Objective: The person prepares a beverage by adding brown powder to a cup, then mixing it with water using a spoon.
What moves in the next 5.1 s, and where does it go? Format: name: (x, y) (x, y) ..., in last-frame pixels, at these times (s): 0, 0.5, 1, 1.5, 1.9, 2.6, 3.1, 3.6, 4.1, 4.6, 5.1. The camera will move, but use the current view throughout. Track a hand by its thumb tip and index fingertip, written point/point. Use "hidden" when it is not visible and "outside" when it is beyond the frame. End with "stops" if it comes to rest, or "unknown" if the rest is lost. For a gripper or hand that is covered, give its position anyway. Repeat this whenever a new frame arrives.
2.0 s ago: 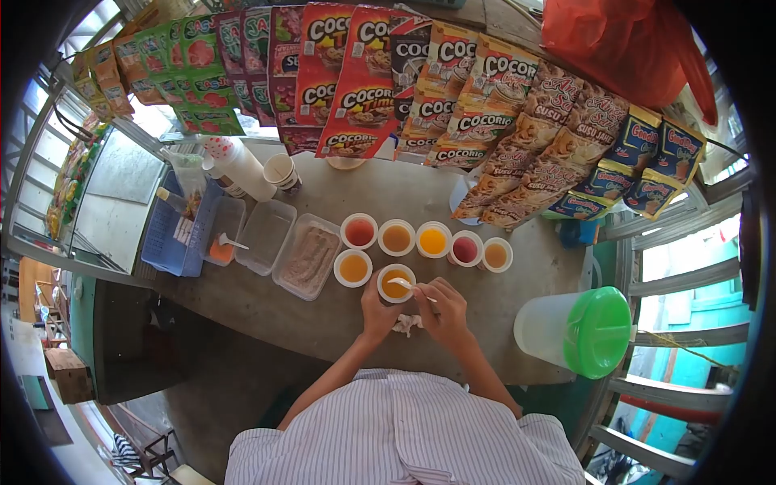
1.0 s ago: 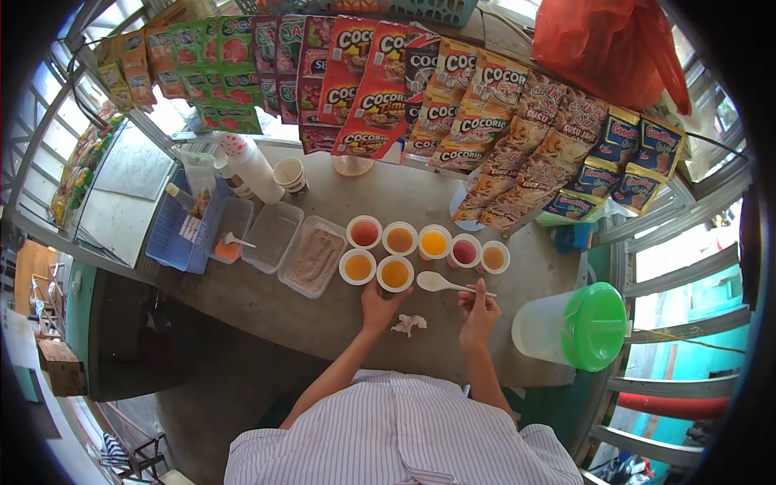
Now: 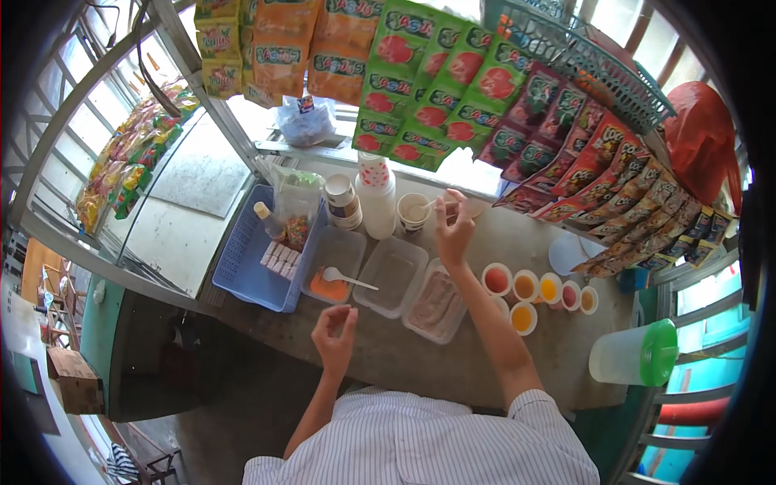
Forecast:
white plastic spoon: (347, 279) (347, 279) (347, 279) (347, 279) (347, 279) (424, 291) (457, 307) (442, 317) (431, 328) (440, 311) (452, 314)
polka-dot plastic cup: (372, 169) (370, 170) (371, 174) (327, 159) (282, 244) (324, 305) (396, 325) (385, 319) (387, 320) (383, 322) (391, 323)
left hand: (356, 313)/(350, 308) (374, 169)/(358, 151) (379, 164)/(367, 149) (330, 161)/(308, 150) (276, 264)/(274, 244) (327, 326)/(334, 302) (404, 340)/(401, 325) (394, 331)/(393, 312) (397, 333)/(394, 315) (396, 334)/(389, 319) (404, 336)/(399, 320)
right hand: (435, 199)/(442, 194) (363, 201)/(394, 170) (363, 199)/(392, 172) (360, 203)/(382, 180) (364, 259)/(377, 239) (428, 323)/(430, 305) (456, 333)/(461, 318) (456, 336)/(451, 324) (450, 340)/(443, 331) (457, 331)/(452, 319) (464, 336)/(458, 323)

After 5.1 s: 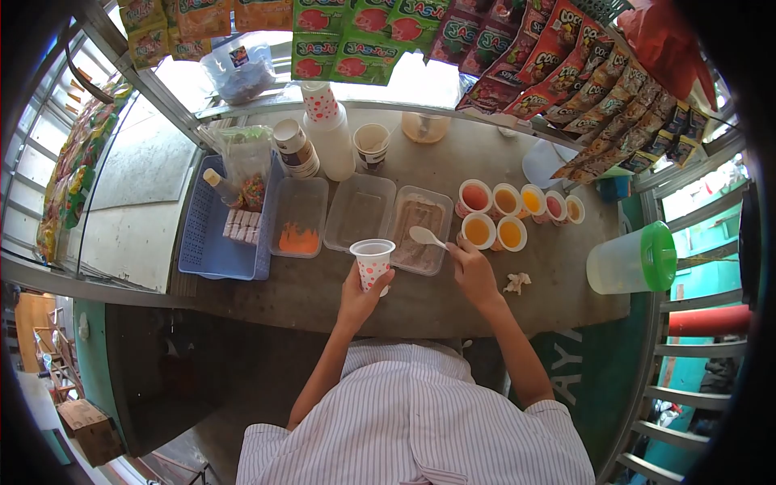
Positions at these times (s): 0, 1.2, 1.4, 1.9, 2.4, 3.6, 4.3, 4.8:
white plastic spoon: (435, 241) (430, 247) (429, 241) (446, 229) (423, 257) stops
polka-dot plastic cup: (372, 263) (362, 260) (376, 259) (380, 273) (425, 265) (571, 276) (582, 282) (581, 287)
pitcher with green lid: (632, 261) (632, 261) (632, 261) (632, 261) (632, 261) (637, 259) (656, 276) (665, 275)
left hand: (389, 273)/(379, 258) (375, 272)/(352, 254) (380, 275)/(361, 249) (392, 270)/(362, 248) (440, 277)/(416, 253) (584, 288)/(573, 262) (591, 298)/(587, 268) (590, 303)/(589, 273)
right hand: (454, 262)/(444, 249) (455, 261)/(447, 251) (456, 261)/(447, 246) (467, 255)/(462, 236) (492, 279)/(494, 266) (673, 248)/(657, 234) (671, 273)/(673, 235) (666, 287)/(669, 243)

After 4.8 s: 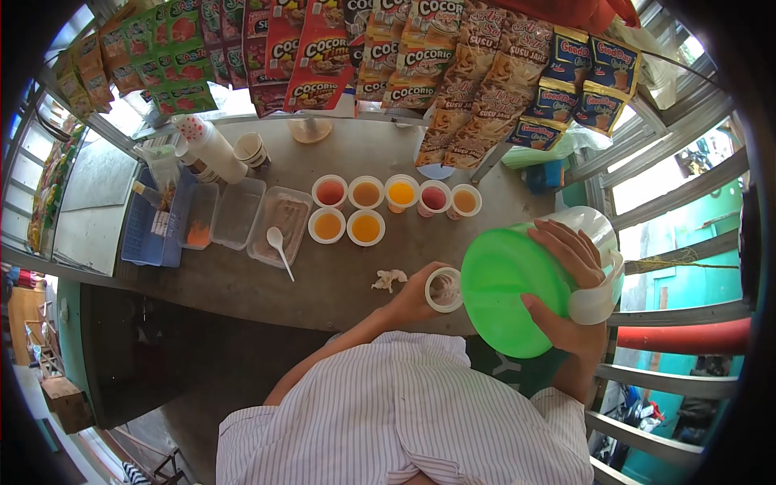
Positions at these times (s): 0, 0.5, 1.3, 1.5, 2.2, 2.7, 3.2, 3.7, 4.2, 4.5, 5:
white plastic spoon: hidden hidden hidden hidden hidden (227, 145) (187, 213) (375, 251) (471, 261) (466, 266) (451, 271)
polka-dot plastic cup: (444, 290) (438, 290) (427, 286) (397, 286) (247, 266) (186, 264) (224, 238) (364, 260) (436, 261) (427, 263) (413, 268)
pitcher with green lid: (540, 284) (529, 284) (541, 268) stops
left hand: (457, 309)/(456, 274) (451, 312)/(450, 275) (447, 311)/(437, 269) (420, 305)/(404, 272) (274, 264)/(246, 250) (205, 259)/(186, 250) (246, 241)/(224, 222) (390, 272)/(371, 241) (459, 278)/(442, 244) (452, 279)/(432, 246) (440, 282)/(421, 251)
right hand: (530, 303)/(536, 236) (528, 294)/(535, 231) (594, 250)/(576, 230) (600, 252)/(584, 242) (351, 209)/(355, 197) (247, 139)/(256, 138) (240, 222)/(235, 215) (382, 260)/(380, 251) (465, 261)/(463, 258) (461, 262)/(458, 259) (446, 264)/(443, 263)

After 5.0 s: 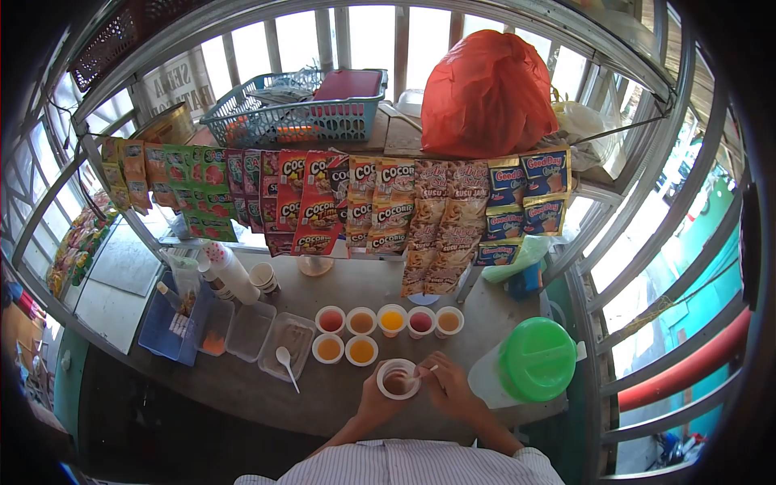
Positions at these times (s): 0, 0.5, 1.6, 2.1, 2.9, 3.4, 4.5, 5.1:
white plastic spoon: (418, 377) (409, 379) (395, 388) (394, 393) (394, 394) (385, 393) (392, 396) (386, 395)
polka-dot plastic cup: (398, 380) (391, 379) (376, 392) (379, 393) (377, 396) (374, 391) (374, 396) (369, 395)
left hand: (421, 389)/(403, 366) (414, 391)/(397, 366) (396, 404)/(382, 378) (399, 405)/(386, 381) (399, 409)/(384, 382) (396, 406)/(380, 376) stops
right hand: (422, 373)/(420, 373) (416, 372)/(414, 373) (399, 385)/(398, 388) (401, 388)/(401, 391) (398, 392)/(397, 394) (390, 388)/(390, 388) (395, 392)/(394, 394) (388, 391)/(389, 392)

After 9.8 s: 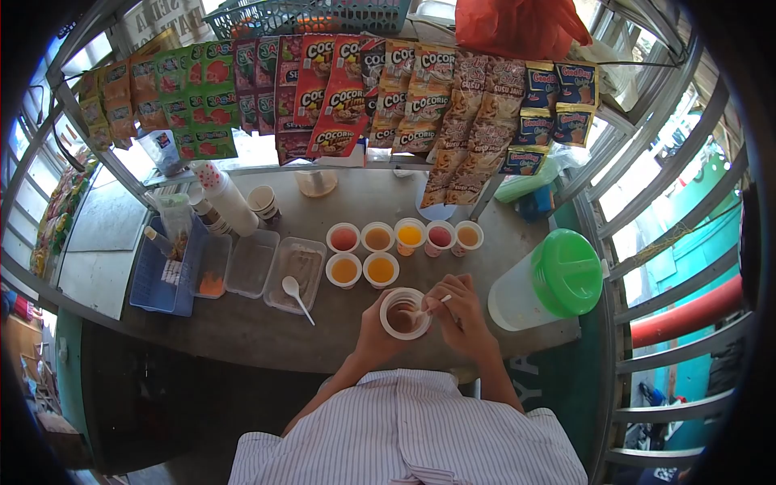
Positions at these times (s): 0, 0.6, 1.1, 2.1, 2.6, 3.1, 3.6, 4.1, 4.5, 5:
white plastic spoon: (430, 308) (432, 301) (434, 312) (441, 313) (421, 307) (447, 298) (456, 296) (468, 285) stops
polka-dot plastic cup: (405, 313) (404, 311) (402, 300) (409, 301) (412, 313) (424, 308) (438, 302) (444, 303) (449, 299) (453, 297)
left hand: (431, 330)/(411, 295) (431, 324)/(408, 291) (431, 312)/(390, 277) (438, 314)/(398, 276) (442, 327)/(410, 288) (452, 319)/(421, 284) (467, 312)/(437, 278) (470, 312)/(441, 280) (476, 309)/(447, 278) (477, 304)/(452, 277)
right hand: (431, 303)/(430, 306) (441, 303)/(442, 303) (435, 342)/(440, 335) (446, 337)/(445, 331) (436, 333)/(429, 325) (447, 304)/(442, 297) (464, 291)/(461, 289) (466, 288)/(464, 289) (471, 285)/(470, 287) (476, 281)/(475, 282)

